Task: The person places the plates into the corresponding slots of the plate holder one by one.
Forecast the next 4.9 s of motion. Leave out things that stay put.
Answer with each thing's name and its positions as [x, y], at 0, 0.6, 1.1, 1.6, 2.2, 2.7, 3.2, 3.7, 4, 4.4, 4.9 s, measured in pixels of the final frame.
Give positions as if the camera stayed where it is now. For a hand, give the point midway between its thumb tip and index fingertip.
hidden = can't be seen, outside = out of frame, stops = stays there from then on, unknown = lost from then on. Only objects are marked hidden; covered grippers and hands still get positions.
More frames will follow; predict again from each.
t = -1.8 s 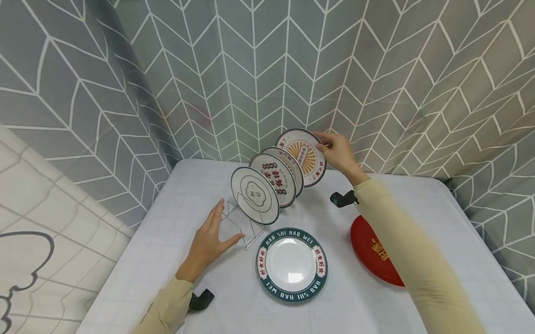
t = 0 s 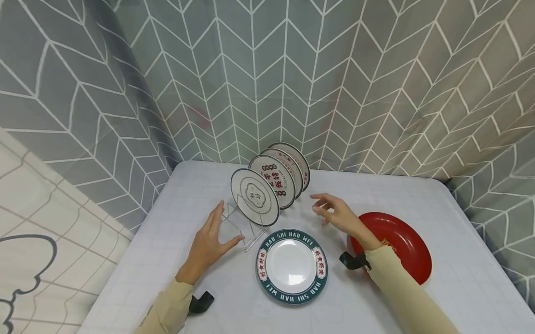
teal-rimmed plate: [292, 266] [292, 266] [299, 264] [302, 263] [307, 248] [318, 222] [336, 161] [328, 128] [319, 134] [306, 149] [303, 155]
right hand: [311, 204] [305, 244] [313, 239] [319, 239] [328, 229] [343, 206] [364, 146] [354, 114] [341, 119] [321, 133] [306, 148]

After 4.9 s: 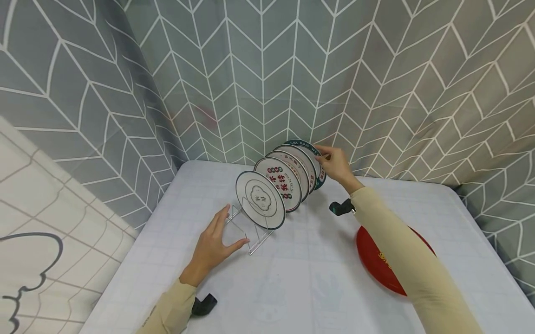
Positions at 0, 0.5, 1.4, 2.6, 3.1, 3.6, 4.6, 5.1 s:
red plate with gold characters: [385, 261] [385, 261] [385, 261] [400, 259] hidden hidden [380, 162] [359, 152]
right hand: [314, 150] [310, 151] [349, 169] [425, 251] unknown

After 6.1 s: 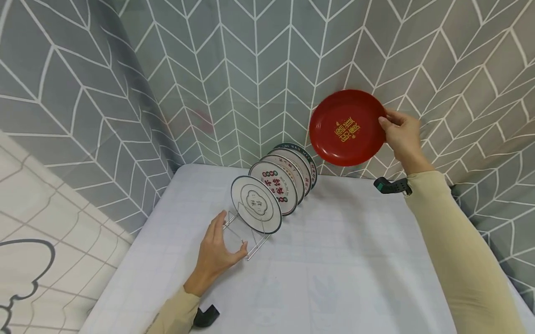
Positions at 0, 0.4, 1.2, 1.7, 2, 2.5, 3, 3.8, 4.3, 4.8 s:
red plate with gold characters: [348, 128] [321, 141] [312, 154] [313, 153] [326, 136] [307, 146] [282, 174] [267, 177] [270, 185] [272, 184]
right hand: [379, 111] [343, 119] [318, 140] [326, 138] [354, 117] [339, 116] [291, 143] [267, 163] [264, 176] [278, 179]

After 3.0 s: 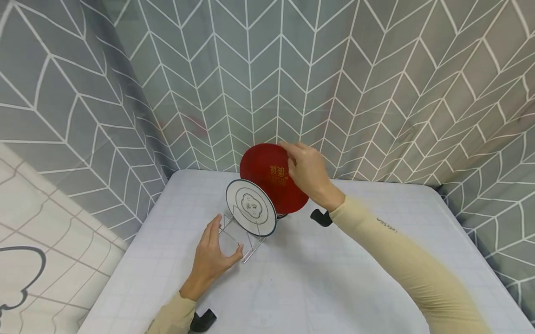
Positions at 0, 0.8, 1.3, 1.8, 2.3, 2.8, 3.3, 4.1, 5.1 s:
red plate with gold characters: [275, 176] [260, 179] [264, 188] stops
left hand: [228, 232] [228, 232] [228, 232] [228, 232] [230, 233] [223, 221] [227, 224] stops
right hand: [283, 147] [261, 166] [258, 179] [271, 181] [278, 198] [241, 245] [236, 238] [239, 234] [245, 232]

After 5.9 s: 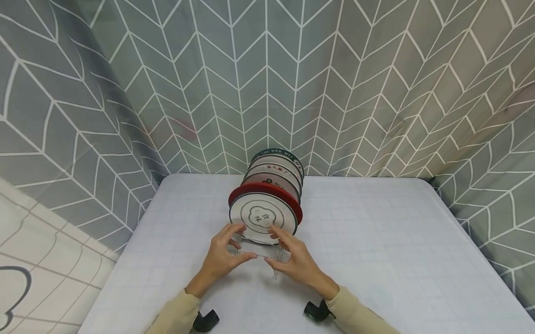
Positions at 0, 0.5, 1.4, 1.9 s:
red plate with gold characters: [267, 189] [274, 195] [276, 196] [278, 198]
wire plate rack: [260, 249] [270, 253] [276, 255] [278, 256]
left hand: [249, 243] [262, 251] [266, 254] [268, 257]
right hand: [266, 245] [279, 250] [286, 251] [289, 251]

